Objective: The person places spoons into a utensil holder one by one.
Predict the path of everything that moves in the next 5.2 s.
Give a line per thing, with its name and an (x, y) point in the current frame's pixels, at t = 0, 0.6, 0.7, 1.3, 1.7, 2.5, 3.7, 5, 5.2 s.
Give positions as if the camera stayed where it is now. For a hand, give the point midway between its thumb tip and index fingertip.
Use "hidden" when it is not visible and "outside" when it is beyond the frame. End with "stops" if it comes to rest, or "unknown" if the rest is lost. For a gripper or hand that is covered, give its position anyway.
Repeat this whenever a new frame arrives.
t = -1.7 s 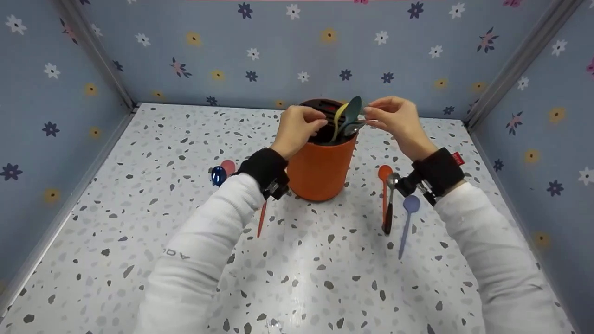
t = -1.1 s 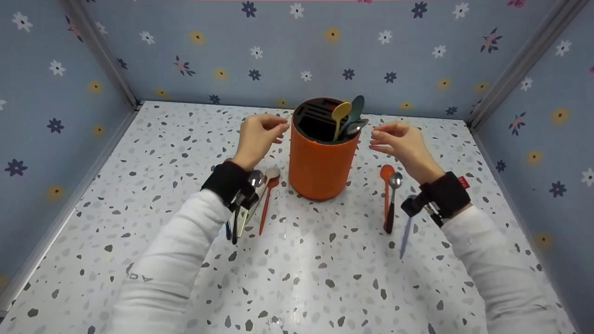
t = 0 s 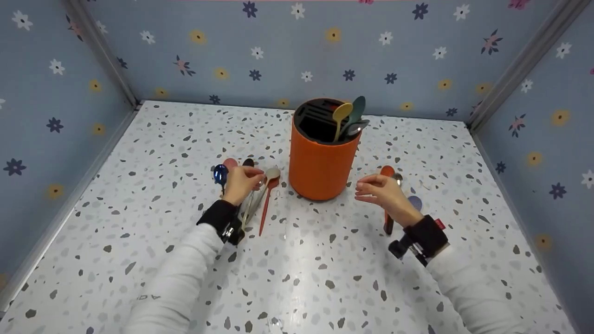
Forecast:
beige plastic spoon: (260, 196) (260, 196) (260, 196) (265, 188) (269, 189) (269, 189) (294, 204) (296, 194) (295, 188)
left hand: (257, 170) (259, 180) (259, 180) (260, 183) (261, 187) (264, 180) (286, 197) (290, 188) (289, 182)
right hand: (351, 179) (341, 199) (340, 202) (340, 209) (340, 212) (335, 214) (302, 225) (296, 218) (295, 213)

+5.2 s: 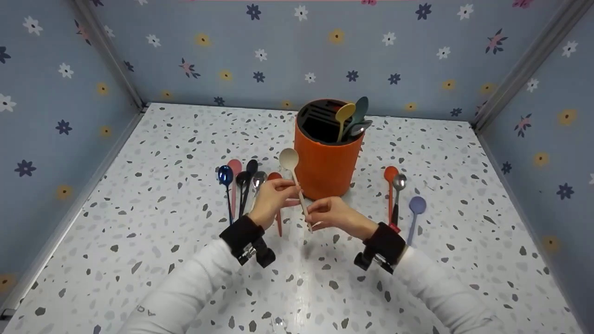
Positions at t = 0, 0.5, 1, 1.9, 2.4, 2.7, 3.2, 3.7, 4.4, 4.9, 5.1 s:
beige plastic spoon: (298, 188) (300, 166) (301, 132) (304, 83) (305, 88) (306, 90) (324, 132) stops
left hand: (293, 182) (293, 160) (296, 126) (299, 79) (300, 79) (300, 83) (292, 91) (278, 100) (253, 138) (241, 167) (237, 174)
right hand: (299, 214) (299, 194) (302, 162) (301, 112) (301, 107) (302, 109) (303, 109) (299, 102) (288, 152) (298, 186) (302, 192)

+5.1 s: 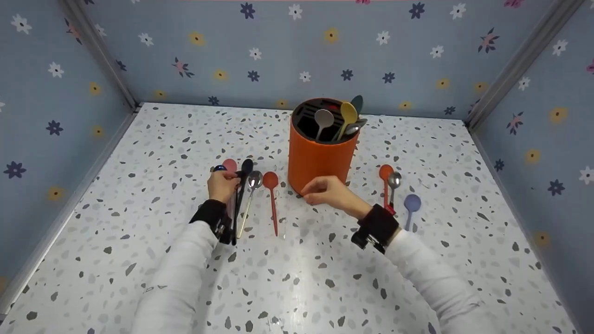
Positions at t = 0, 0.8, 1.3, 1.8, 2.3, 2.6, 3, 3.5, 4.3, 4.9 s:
glossy black spoon: (236, 206) (238, 202) (240, 201) (242, 202) (259, 201) (275, 205) (286, 207) (289, 207) (291, 184) (297, 144)
left hand: (232, 173) (231, 184) (231, 186) (232, 184) (246, 185) (261, 188) (272, 190) (276, 189) (279, 164) (287, 122)
right hand: (297, 191) (306, 202) (308, 210) (306, 215) (303, 218) (299, 220) (293, 225) (292, 227) (290, 210) (294, 176)

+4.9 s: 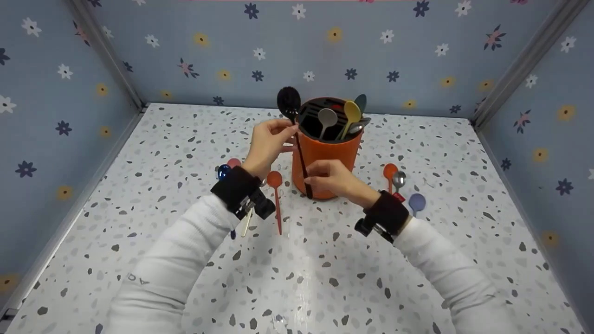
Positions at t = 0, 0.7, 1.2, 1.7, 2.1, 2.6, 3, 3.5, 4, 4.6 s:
glossy black spoon: (299, 142) (305, 97) (302, 86) (297, 93) (293, 97) (295, 103) (308, 113) stops
left hand: (290, 121) (299, 79) (295, 64) (289, 70) (285, 78) (286, 86) (274, 97) (260, 126) (249, 148) (254, 171)
right hand: (298, 174) (303, 135) (301, 113) (298, 113) (296, 113) (293, 109) (300, 113) (303, 132) (304, 154) (308, 175)

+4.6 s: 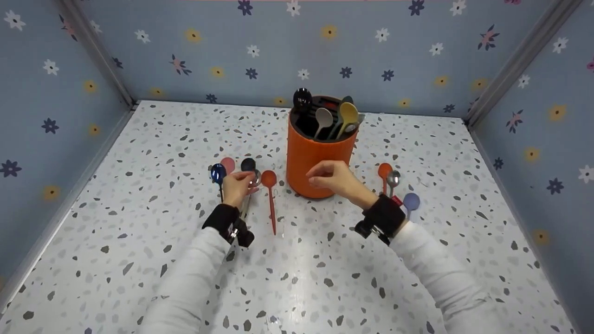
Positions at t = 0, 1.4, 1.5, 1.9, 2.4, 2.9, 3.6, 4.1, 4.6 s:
red-orange plastic spoon: (271, 201) (273, 201) (273, 202) (273, 201) (278, 204) (288, 203) (295, 199) (297, 186) (297, 168)
left hand: (248, 170) (265, 189) (265, 189) (266, 190) (274, 191) (280, 189) (288, 187) (289, 174) (289, 152)
right hand: (302, 174) (310, 201) (310, 202) (309, 204) (306, 206) (300, 210) (296, 215) (297, 202) (298, 184)

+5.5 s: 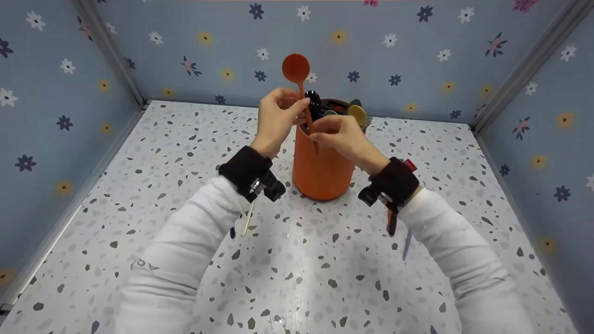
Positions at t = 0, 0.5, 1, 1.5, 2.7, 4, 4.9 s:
red-orange plastic spoon: (305, 106) (308, 99) (304, 99) (301, 108) (325, 131) stops
left hand: (299, 94) (301, 84) (297, 83) (292, 91) (255, 145) (242, 175) (245, 182)
right hand: (304, 129) (303, 112) (299, 110) (300, 110) (294, 146) (312, 195) (318, 200)

